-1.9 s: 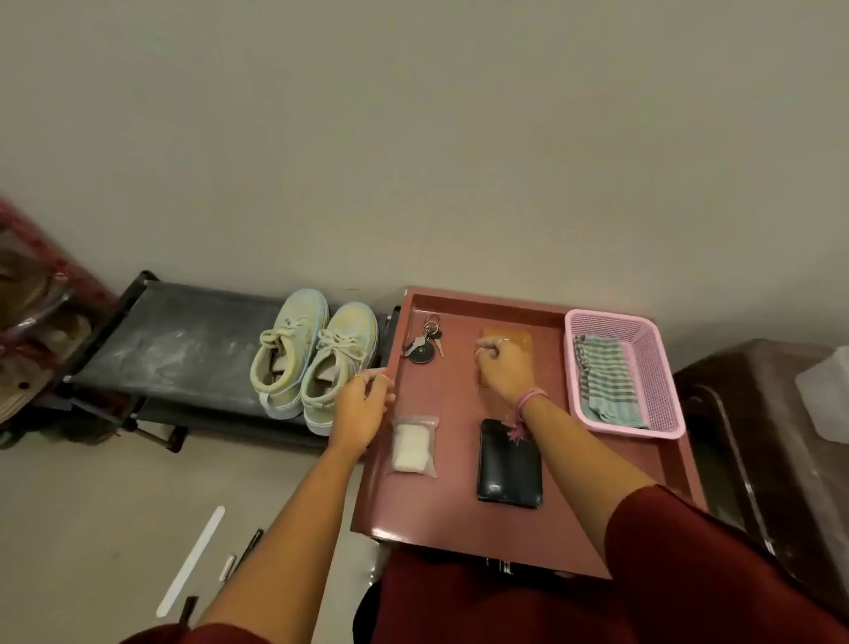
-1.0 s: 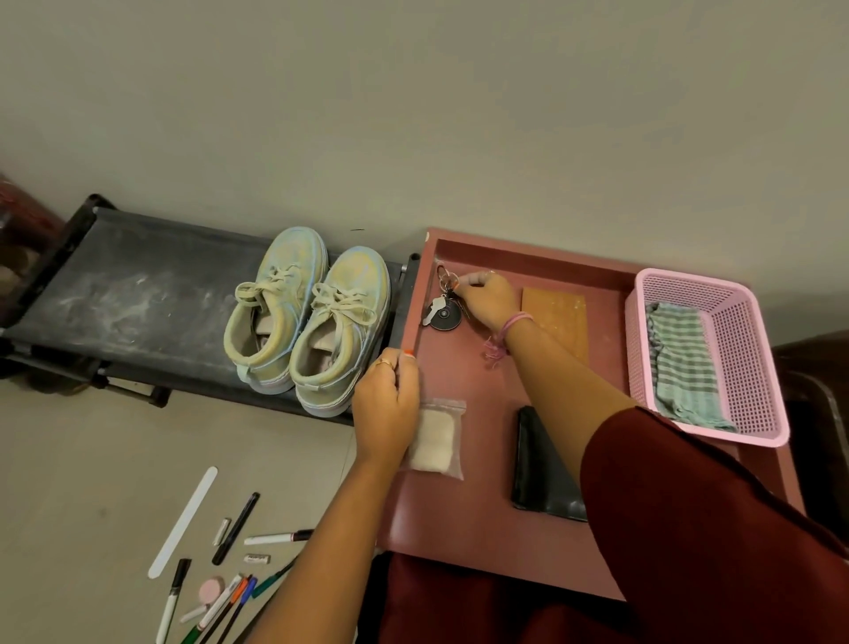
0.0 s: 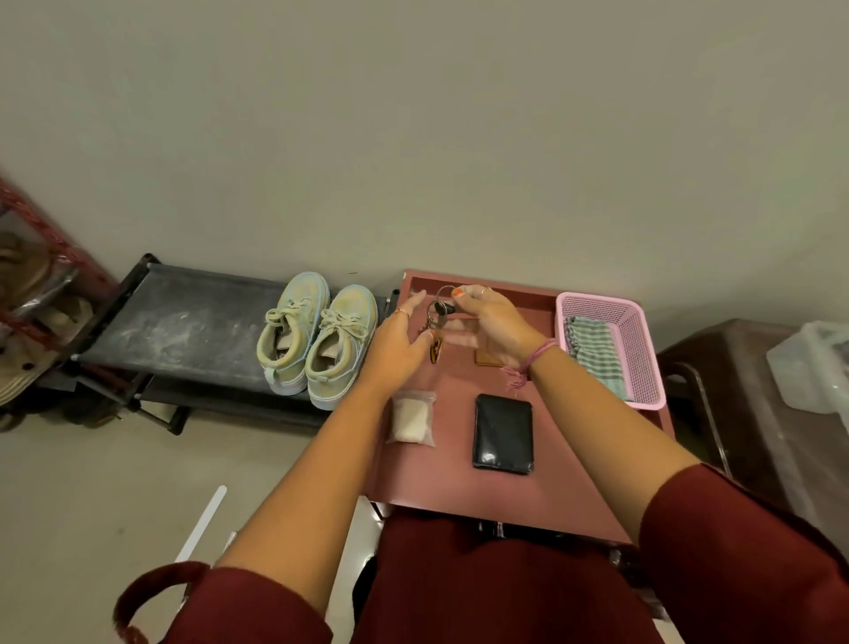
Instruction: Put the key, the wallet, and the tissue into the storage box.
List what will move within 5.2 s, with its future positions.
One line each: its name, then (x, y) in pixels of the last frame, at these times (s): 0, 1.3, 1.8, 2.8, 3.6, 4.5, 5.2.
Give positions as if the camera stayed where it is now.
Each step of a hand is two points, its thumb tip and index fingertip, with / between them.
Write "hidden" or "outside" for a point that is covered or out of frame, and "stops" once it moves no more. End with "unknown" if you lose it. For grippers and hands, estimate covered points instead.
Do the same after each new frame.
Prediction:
bunch of keys with black fob: (439, 319) (819, 371) outside (819, 372) (803, 373) stops
tan brown wallet: (490, 356) (490, 356) (490, 356) (490, 356) (490, 356) (500, 337) (534, 336)
left hand: (431, 331)/(427, 297) outside outside (834, 416)/(842, 372) (622, 415)/(622, 393) (508, 420)/(462, 419) (501, 415)/(492, 427)
right hand: (454, 294)/(448, 299) outside outside outside (731, 372)/(724, 364) (503, 353)/(527, 354) (553, 365)/(559, 356)

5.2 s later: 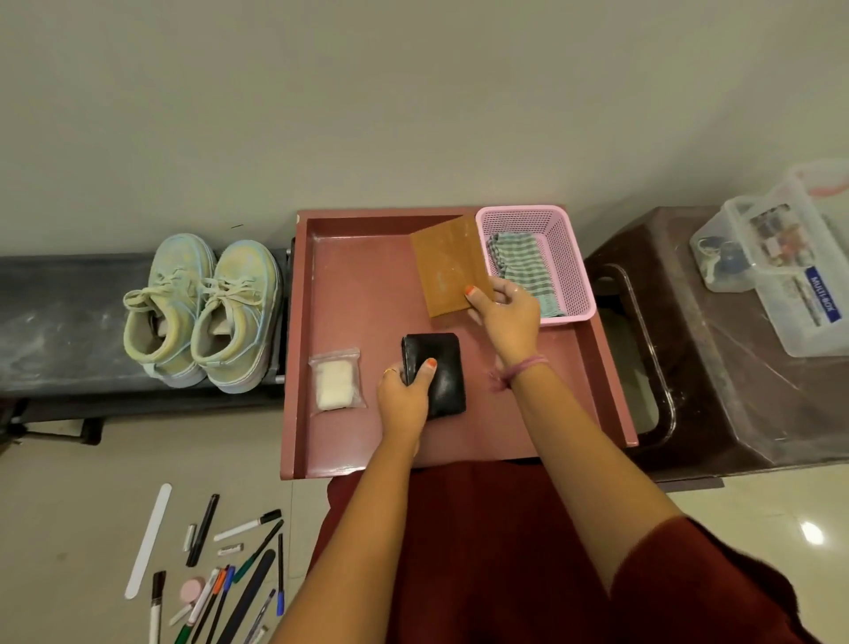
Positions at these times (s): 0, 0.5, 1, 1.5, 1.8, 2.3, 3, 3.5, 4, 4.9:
tan brown wallet: (451, 266) (579, 324) hidden hidden hidden hidden hidden hidden hidden hidden
black leather wallet: (435, 374) (516, 341) (711, 319) outside outside (830, 247) (836, 253) (841, 258) stops
white tissue in clear packet: (336, 381) (336, 381) (336, 381) (336, 381) (336, 381) (336, 381) (336, 381) (336, 381) (336, 381) (362, 350)
left hand: (429, 359)/(422, 373) (487, 318)/(501, 315) (680, 282)/(675, 271) outside outside outside (804, 337)/(778, 296) (446, 368)/(441, 339) (343, 408)/(350, 411) (362, 363)/(359, 359)
right hand: (474, 295)/(480, 284) (585, 359)/(583, 324) (779, 359)/(786, 314) outside outside outside/(848, 270) outside (535, 328)/(535, 306) (372, 364)/(382, 350) (389, 336)/(390, 332)

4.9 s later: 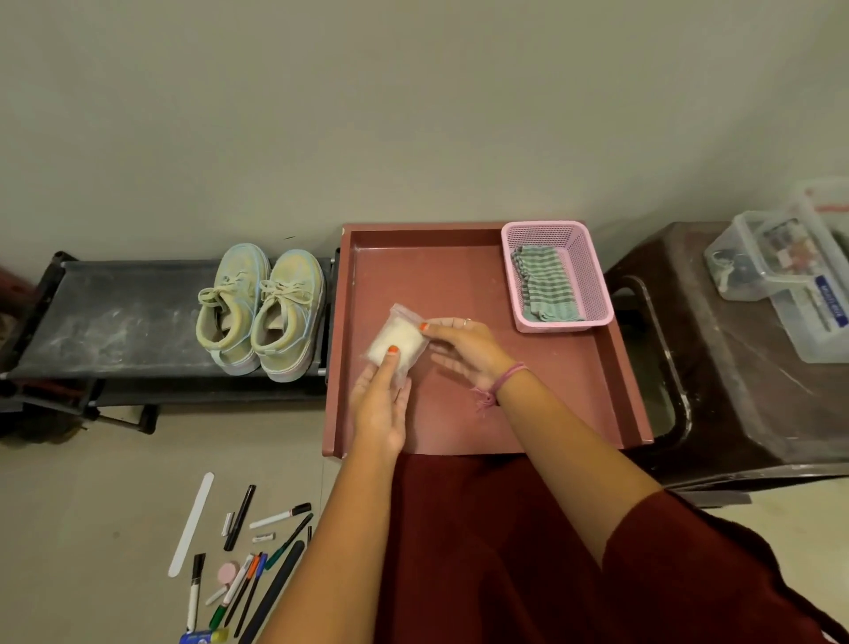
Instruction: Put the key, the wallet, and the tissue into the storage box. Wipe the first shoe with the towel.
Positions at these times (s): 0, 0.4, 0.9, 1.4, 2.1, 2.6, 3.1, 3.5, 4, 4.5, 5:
white tissue in clear packet: (398, 341) (511, 314) (793, 286) outside outside outside stops
green striped towel: (544, 283) (544, 283) (544, 283) (544, 283) (544, 283) (544, 283) (544, 283) (540, 280) (540, 274) (517, 278) (438, 338)
left hand: (398, 353)/(395, 350) (511, 326)/(497, 316) (804, 297)/(790, 285) outside outside (723, 325)/(716, 286) (485, 339)/(478, 312) (438, 359)/(434, 339) (426, 361)/(422, 340) (426, 334)/(429, 330) (413, 386)/(405, 367)
right hand: (422, 330)/(423, 327) (550, 304)/(548, 297) (836, 287)/(829, 266) outside outside outside (591, 301)/(597, 286) (543, 285)/(551, 283) (528, 277)/(533, 268) (521, 276)/(515, 264) (457, 328)/(430, 313)

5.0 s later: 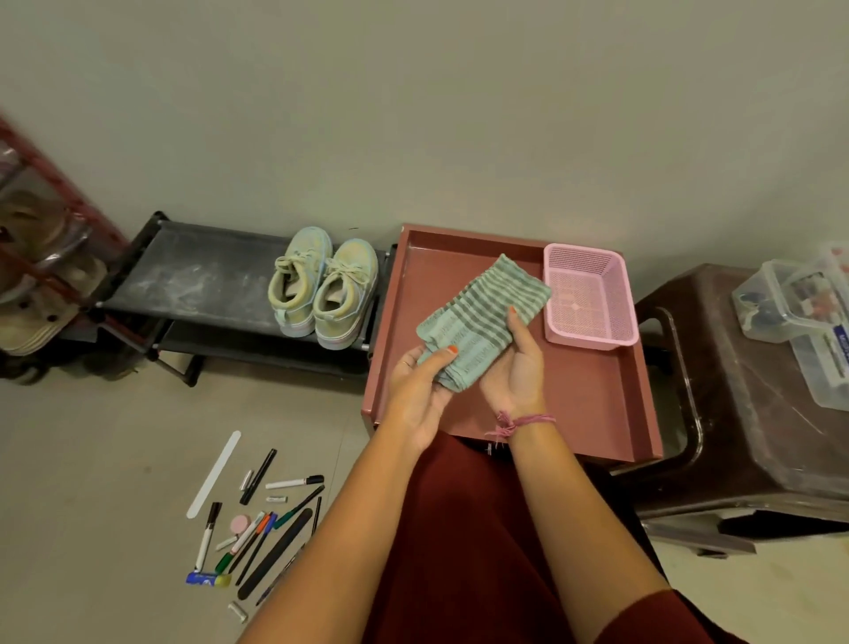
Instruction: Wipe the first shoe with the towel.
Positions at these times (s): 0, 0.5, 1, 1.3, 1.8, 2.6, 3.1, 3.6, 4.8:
green striped towel: (483, 320) (467, 333) (464, 343) (470, 347) (484, 360) (567, 398) (586, 419) (589, 403) (585, 382)
pastel yellow-blue sneaker: (345, 292) (345, 292) (345, 292) (345, 292) (345, 290) (424, 327) (519, 394) (528, 383) (538, 389)
left hand: (457, 355)/(450, 342) (324, 374)/(304, 314) (309, 352)/(319, 299) (306, 350)/(323, 309) (328, 355)/(329, 305) (421, 385)/(427, 291) (516, 454)/(529, 368) (553, 448)/(526, 336) (575, 464)/(546, 354)
right hand: (503, 310)/(480, 298) (491, 319)/(469, 308) (476, 321)/(462, 320) (490, 336)/(457, 333) (508, 350)/(475, 344) (594, 381)/(561, 357) (600, 415)/(573, 395) (597, 400)/(570, 382) (585, 412)/(561, 388)

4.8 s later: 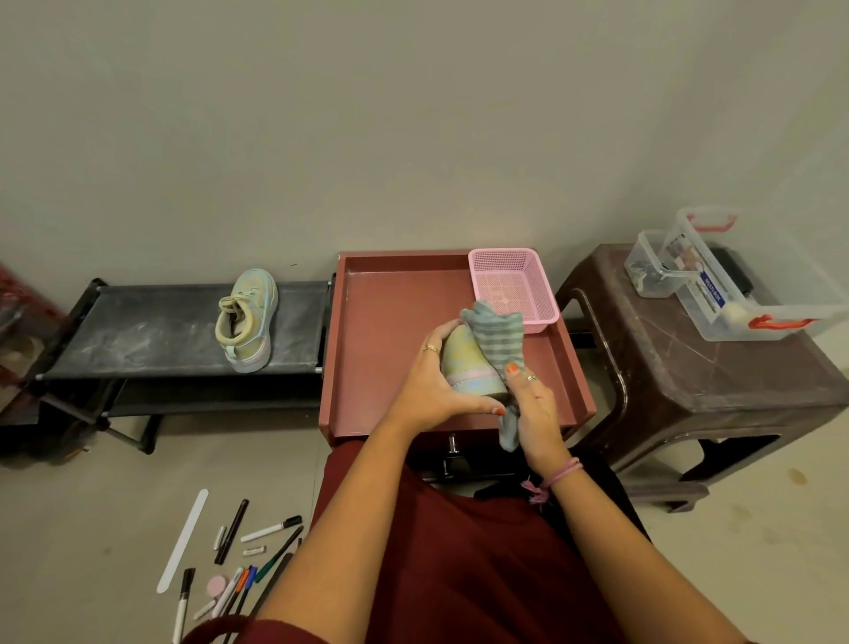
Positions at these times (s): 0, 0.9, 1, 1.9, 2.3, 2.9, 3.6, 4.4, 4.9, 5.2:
green striped towel: (500, 345) (481, 370) (512, 358) (464, 354) (448, 330) (456, 372) (437, 372) (448, 346) (437, 356) (447, 338)
pastel yellow-blue sneaker: (468, 364) (475, 346) (478, 372) (458, 389) (449, 382) (445, 397) (439, 338) (443, 371) (417, 381) (425, 374)
left hand: (503, 415)/(465, 330) (503, 423)/(479, 345) (513, 430)/(478, 340) (491, 434)/(465, 354) (480, 433)/(450, 348) (469, 427)/(444, 350) (448, 408)/(440, 344) (466, 402)/(450, 336) (433, 419)/(422, 328) (441, 417)/(428, 333)
right hand: (503, 369)/(483, 355) (502, 398)/(484, 382) (515, 379)/(492, 386) (484, 387)/(469, 357) (463, 367)/(449, 339) (477, 400)/(461, 372) (450, 402)/(438, 367) (461, 373)/(450, 340) (440, 387)/(423, 382) (447, 367)/(431, 350)

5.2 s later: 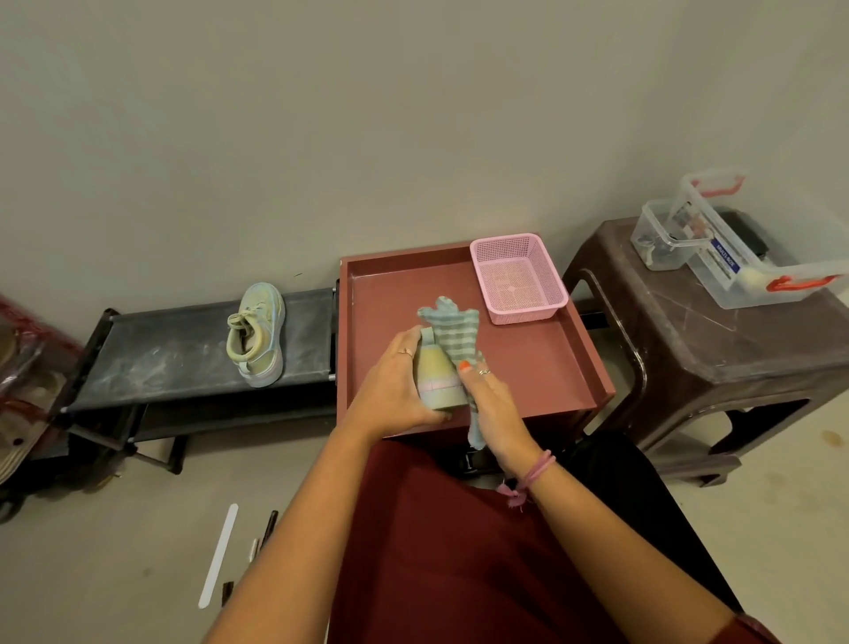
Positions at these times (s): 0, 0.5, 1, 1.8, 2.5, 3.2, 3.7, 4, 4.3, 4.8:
green striped towel: (455, 333) (432, 335) (420, 361) (458, 347) (452, 334) (435, 346) (435, 375) (473, 336) (454, 348) (458, 341)
pastel yellow-blue sneaker: (436, 372) (425, 376) (405, 383) (415, 371) (420, 365) (424, 377) (444, 346) (437, 363) (425, 366) (421, 366)
left hand: (457, 414)/(436, 330) (456, 414)/(423, 337) (443, 407)/(397, 341) (432, 412)/(385, 349) (432, 409)/(393, 336) (446, 408)/(405, 348) (450, 399)/(413, 350) (441, 407)/(412, 346) (430, 411)/(403, 353) (421, 411)/(395, 354)
right hand: (457, 363)/(440, 347) (441, 365)/(431, 339) (428, 396)/(419, 361) (462, 363)/(458, 352) (450, 355)/(441, 338) (442, 374)/(436, 342) (454, 403)/(440, 368) (475, 360)/(480, 336) (465, 376)/(464, 344) (458, 368)/(458, 339)

